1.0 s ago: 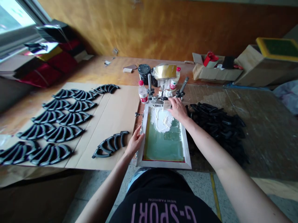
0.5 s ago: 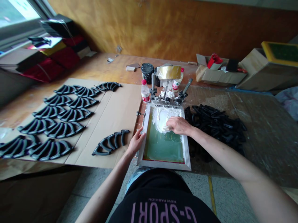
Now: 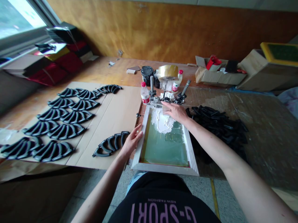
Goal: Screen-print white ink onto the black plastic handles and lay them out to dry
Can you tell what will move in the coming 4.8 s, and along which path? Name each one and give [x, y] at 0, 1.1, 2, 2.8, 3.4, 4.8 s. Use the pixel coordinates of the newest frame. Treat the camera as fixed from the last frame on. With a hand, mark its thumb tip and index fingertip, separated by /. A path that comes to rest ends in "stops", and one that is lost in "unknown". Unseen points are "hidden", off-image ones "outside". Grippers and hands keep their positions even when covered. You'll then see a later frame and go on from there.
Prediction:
screen-printing frame with green mesh: [165, 138] [182, 101] stops
small ink squeegee: [166, 108] [170, 97] stops
bunch of black plastic handles: [108, 146] [108, 146] [105, 146] [103, 137] [104, 136] [111, 98]
black plastic handle: hidden [123, 154] [94, 160] [89, 143] [88, 140] [100, 98]
left hand: [143, 132]/[142, 126] [118, 151]/[126, 156] [98, 157]/[104, 164] [99, 143]/[100, 141] [101, 143]/[98, 139] [115, 101]/[111, 100]
right hand: [166, 114]/[163, 104] [129, 157]/[127, 152] [112, 150]/[114, 146] [111, 148]/[109, 141] [110, 149]/[108, 142] [126, 146]/[122, 142]

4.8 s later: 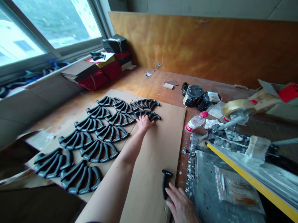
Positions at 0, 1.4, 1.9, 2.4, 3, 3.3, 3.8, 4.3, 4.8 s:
black plastic handle: [166, 183] [166, 185] hidden hidden [205, 219] [202, 221] [201, 218] [197, 220] [202, 222]
white wiping cloth: hidden [262, 160] [242, 138] [269, 154] outside [214, 222] outside [204, 215] outside
left hand: [154, 121]/[149, 118] [167, 184]/[158, 179] unknown
right hand: [171, 202]/[164, 190] [270, 163]/[266, 159] [243, 144]/[238, 140] [278, 155]/[270, 153] outside/[251, 218] [209, 212]/[210, 211] [202, 216]/[210, 217] [200, 205]/[208, 207] outside

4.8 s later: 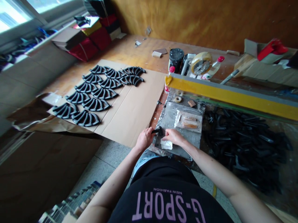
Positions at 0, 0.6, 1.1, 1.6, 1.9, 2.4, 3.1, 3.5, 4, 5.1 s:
screen-printing frame with green mesh: [226, 93] [226, 93] [226, 93] [226, 93] [226, 93] [226, 93] [226, 93] [226, 102] [192, 133] [188, 131]
small ink squeegee: [204, 87] [204, 87] [204, 87] [204, 87] [204, 87] [204, 87] [204, 87] [204, 87] [204, 87] [191, 123]
black plastic handle: [156, 131] [156, 132] [156, 127] [177, 130] [211, 142] [205, 132] [197, 121] [199, 120] hidden hidden
white wiping cloth: [166, 144] [168, 126] [167, 147] [208, 129] [240, 110] hidden hidden hidden hidden hidden
left hand: [154, 134]/[154, 133] [155, 135]/[155, 134] [154, 130]/[154, 129] [170, 133]/[168, 133] [197, 142]/[193, 143] [220, 146]/[219, 142] [172, 120]/[170, 120] [171, 87]/[174, 88] [165, 120]/[166, 116] [167, 123]/[164, 117]
right hand: [163, 139]/[167, 138] [170, 126]/[169, 126] [174, 144]/[168, 146] [211, 129]/[210, 128] [240, 111]/[238, 108] [224, 109]/[220, 109] [191, 124]/[188, 121] [177, 127]/[178, 116] [220, 116]/[220, 110] [189, 124]/[187, 124]

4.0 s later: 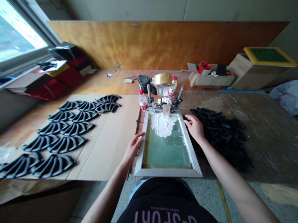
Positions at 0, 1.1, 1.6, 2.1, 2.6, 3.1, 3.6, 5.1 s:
screen-printing frame with green mesh: [166, 142] [165, 140] [171, 120] [173, 111] [173, 111] [173, 111] [169, 131] [164, 140]
small ink squeegee: [166, 110] [166, 132] [168, 102] [168, 102] [168, 102] [168, 102] [168, 102] [165, 135]
black plastic handle: hidden hidden [165, 133] [150, 143] [122, 150] hidden hidden [121, 149]
black plastic handle: hidden hidden hidden hidden [196, 134] [165, 131] hidden hidden
left hand: [142, 137]/[144, 134] [146, 140]/[143, 134] [134, 114]/[140, 113] [148, 140]/[151, 148] [123, 147]/[119, 153] [132, 110]/[141, 119] [132, 120]/[141, 122] [145, 141]/[144, 135]
right hand: [185, 120]/[184, 115] [165, 134]/[163, 135] [185, 114]/[184, 112] [164, 146]/[161, 145] [198, 137]/[192, 134] [165, 135]/[162, 129] unknown

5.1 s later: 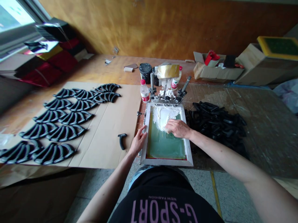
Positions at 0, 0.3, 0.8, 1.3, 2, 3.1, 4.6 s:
screen-printing frame with green mesh: [166, 133] [166, 133] [173, 125] [173, 105] [173, 105] [168, 134] [166, 133]
small ink squeegee: [168, 128] [166, 127] [175, 94] [175, 94] [175, 94] [175, 94] [167, 120]
black plastic handle: hidden hidden hidden [151, 132] [118, 144] stops
left hand: [147, 133]/[145, 127] [147, 133]/[146, 127] [135, 113]/[144, 114] [155, 131]/[159, 135] [123, 130]/[124, 135] [146, 131]/[144, 125] [146, 132]/[146, 129]
right hand: [170, 127]/[168, 129] [168, 126]/[165, 127] [187, 101]/[187, 98] [161, 134]/[161, 133] [193, 127]/[194, 124] [187, 112]/[186, 105] [170, 124]/[167, 125]

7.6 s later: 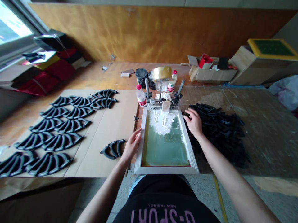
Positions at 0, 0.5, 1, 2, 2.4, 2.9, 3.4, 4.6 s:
screen-printing frame with green mesh: [165, 138] [163, 137] [163, 137] [171, 109] [171, 109] [171, 109] [172, 117] [163, 138]
small ink squeegee: [166, 107] [163, 128] [164, 128] [166, 97] [166, 97] [166, 97] [166, 97] [163, 132]
black plastic handle: hidden hidden hidden [142, 145] [103, 158] [100, 158] stops
black plastic handle: hidden hidden hidden hidden [185, 136] [163, 128] [162, 129] hidden
left hand: [141, 134]/[142, 130] [144, 137]/[142, 132] [144, 137]/[142, 131] [138, 144]/[144, 147] [106, 158]/[109, 164] [122, 123]/[123, 126] [128, 110]/[139, 112] [143, 138]/[142, 133]
right hand: [184, 116]/[183, 111] [166, 128]/[164, 129] [163, 129]/[161, 127] [158, 145]/[157, 144] [186, 140]/[186, 139] [166, 131]/[162, 130] [170, 129]/[166, 125] [164, 132]/[161, 132]

